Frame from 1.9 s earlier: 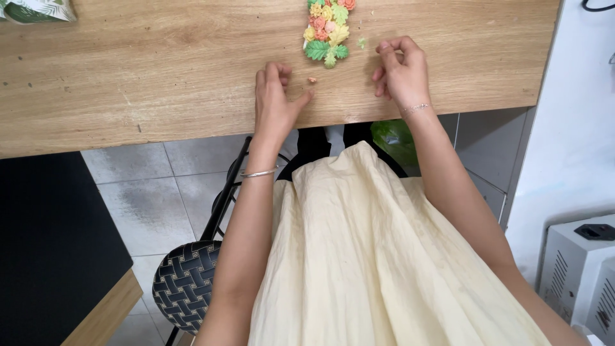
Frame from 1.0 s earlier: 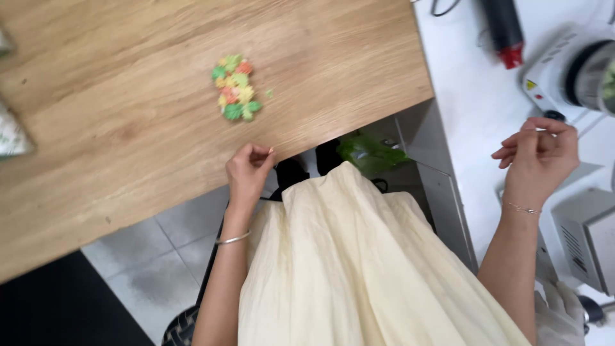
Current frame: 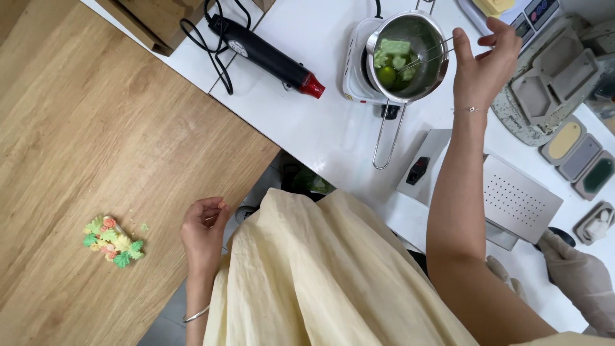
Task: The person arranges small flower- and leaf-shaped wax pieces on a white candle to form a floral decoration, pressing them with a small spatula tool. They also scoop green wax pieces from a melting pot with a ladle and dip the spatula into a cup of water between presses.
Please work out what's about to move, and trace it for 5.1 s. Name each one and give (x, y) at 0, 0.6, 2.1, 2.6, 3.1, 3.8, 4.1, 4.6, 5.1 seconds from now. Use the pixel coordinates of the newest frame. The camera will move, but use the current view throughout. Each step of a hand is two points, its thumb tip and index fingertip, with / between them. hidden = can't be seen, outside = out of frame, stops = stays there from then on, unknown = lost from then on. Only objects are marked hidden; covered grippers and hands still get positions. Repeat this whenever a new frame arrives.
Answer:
small pink wax flower: (222, 205) (229, 203) (194, 242) (162, 277) (158, 285) (162, 284) (162, 280) (167, 215) (164, 219)
small metal ladle: (430, 54) (413, 68) (285, 111) (193, 182) (194, 179) (192, 185) (193, 182) (287, 94) (334, 68)
left hand: (227, 207)/(221, 201) (233, 205)/(229, 195) (195, 243)/(188, 243) (163, 278)/(156, 277) (162, 283)/(154, 288) (164, 283)/(156, 289) (164, 280)/(157, 281) (172, 219)/(159, 220) (170, 222)/(157, 222)
right hand: (457, 32)/(480, 27) (428, 50)/(428, 55) (295, 85)/(296, 102) (181, 172)/(184, 176) (174, 175)/(182, 177) (167, 182)/(180, 182) (171, 173)/(180, 176) (299, 84)/(295, 97) (363, 70)/(349, 71)

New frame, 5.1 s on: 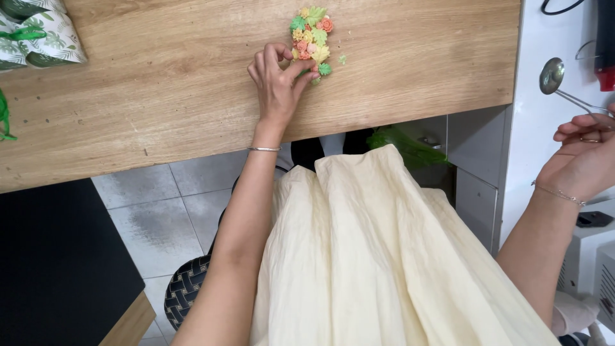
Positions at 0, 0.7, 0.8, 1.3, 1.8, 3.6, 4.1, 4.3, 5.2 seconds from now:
white candle decorated with wax flowers and leaves: (311, 39) (311, 39) (311, 39) (311, 39) (311, 39) (311, 39) (311, 39) (311, 39) (334, 27)
small pink wax flower: (314, 68) (314, 70) (315, 69) hidden hidden hidden (338, 59) stops
small metal ladle: (569, 95) (571, 93) (573, 93) (581, 92) (597, 93) hidden hidden hidden hidden
left hand: (318, 76)/(310, 65) (317, 78)/(310, 70) (316, 77)/(310, 68) (313, 81)/(310, 77) (312, 83)/(312, 72) (328, 73)/(329, 60) (308, 64)/(291, 39) (302, 47)/(292, 37) (298, 15)/(305, 22)
right hand: outside/(600, 116) outside/(594, 124) outside/(596, 125) outside/(597, 132) outside/(612, 132) unknown

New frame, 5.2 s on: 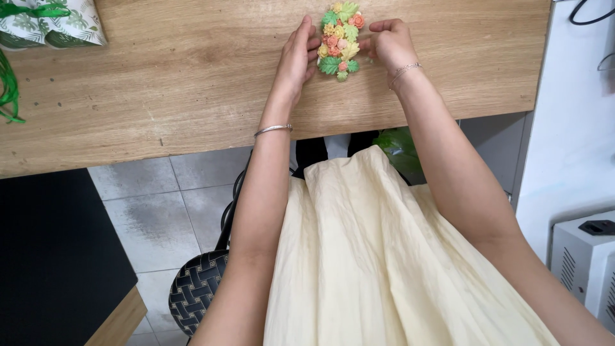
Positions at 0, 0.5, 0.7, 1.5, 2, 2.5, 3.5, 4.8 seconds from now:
white candle decorated with wax flowers and leaves: (339, 40) (335, 41) (328, 41) (294, 38) (303, 14) (307, 46) (264, 56) (207, 74)
small pink wax flower: (343, 65) (342, 65) (335, 64) (306, 68) (309, 39) (320, 59) (299, 60) (222, 104)
left hand: (305, 20)/(312, 27) (304, 15)/(310, 24) (294, 15)/(300, 24) outside/(302, 8) outside outside outside (134, 60)/(190, 45)
right hand: (372, 43)/(373, 27) (375, 43)/(368, 26) (369, 43)/(361, 28) (350, 19)/(341, 22) (367, 56)/(354, 47) (356, 59)/(337, 61) (323, 60)/(312, 60) (420, 78)/(434, 53)

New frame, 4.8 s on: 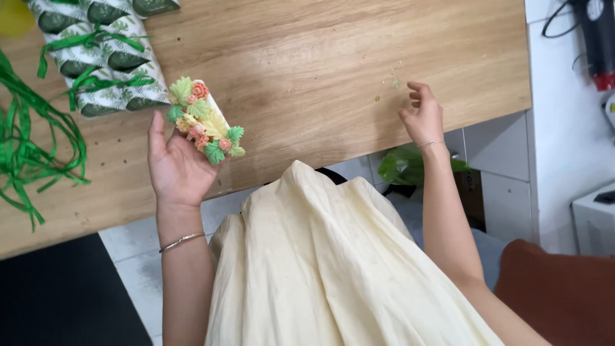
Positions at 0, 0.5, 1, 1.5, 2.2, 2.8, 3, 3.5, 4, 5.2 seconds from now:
white candle decorated with wax flowers and leaves: (204, 119) (120, 264) outside outside hidden outside outside hidden outside outside
small pink wax flower: (225, 144) (153, 267) outside outside hidden outside outside hidden outside outside
left hand: (153, 115)/(197, 100) (70, 292)/(99, 250) outside outside unknown
right hand: (405, 108)/(414, 86) (324, 115)/(323, 100) outside outside outside outside unknown

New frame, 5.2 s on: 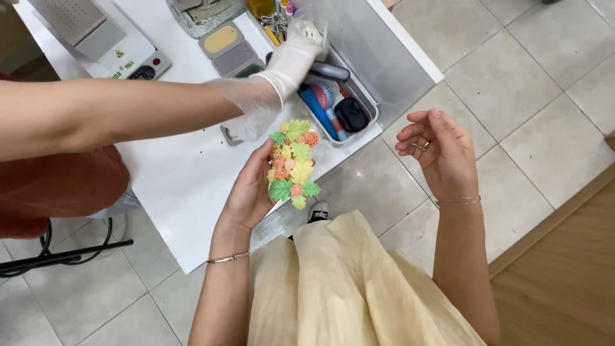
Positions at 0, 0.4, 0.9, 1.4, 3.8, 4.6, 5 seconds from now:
white candle decorated with wax flowers and leaves: (292, 163) (252, 150) (178, 207) (45, 294) outside outside outside
small pink wax flower: (296, 189) (261, 176) (200, 226) (79, 296) outside outside outside
yellow-handled spatula with white tip: (272, 37) (272, 37) (272, 37) (272, 37) hidden (39, 274) outside
left hand: (268, 142)/(301, 141) (223, 135)/(256, 127) (136, 216)/(166, 185) (7, 323)/(27, 282) outside outside outside
right hand: (437, 113)/(413, 119) outside (163, 65)/(156, 77) outside unknown

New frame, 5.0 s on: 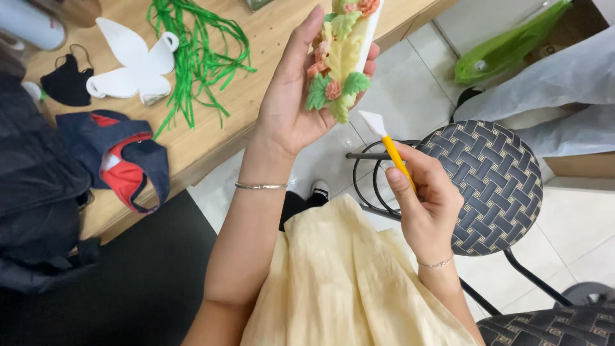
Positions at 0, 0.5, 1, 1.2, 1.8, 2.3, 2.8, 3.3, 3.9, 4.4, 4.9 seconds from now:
white candle decorated with wax flowers and leaves: (343, 56) outside outside outside outside outside outside outside outside outside outside
small pink wax flower: (332, 90) outside outside outside outside outside outside outside outside outside outside
yellow-handled spatula with white tip: (391, 148) outside outside outside outside outside outside outside outside outside outside
left hand: (313, 13)/(362, 28) outside outside outside outside outside outside outside outside outside outside
right hand: (389, 172)/(398, 148) (378, 10)/outside outside outside outside outside outside outside outside outside outside

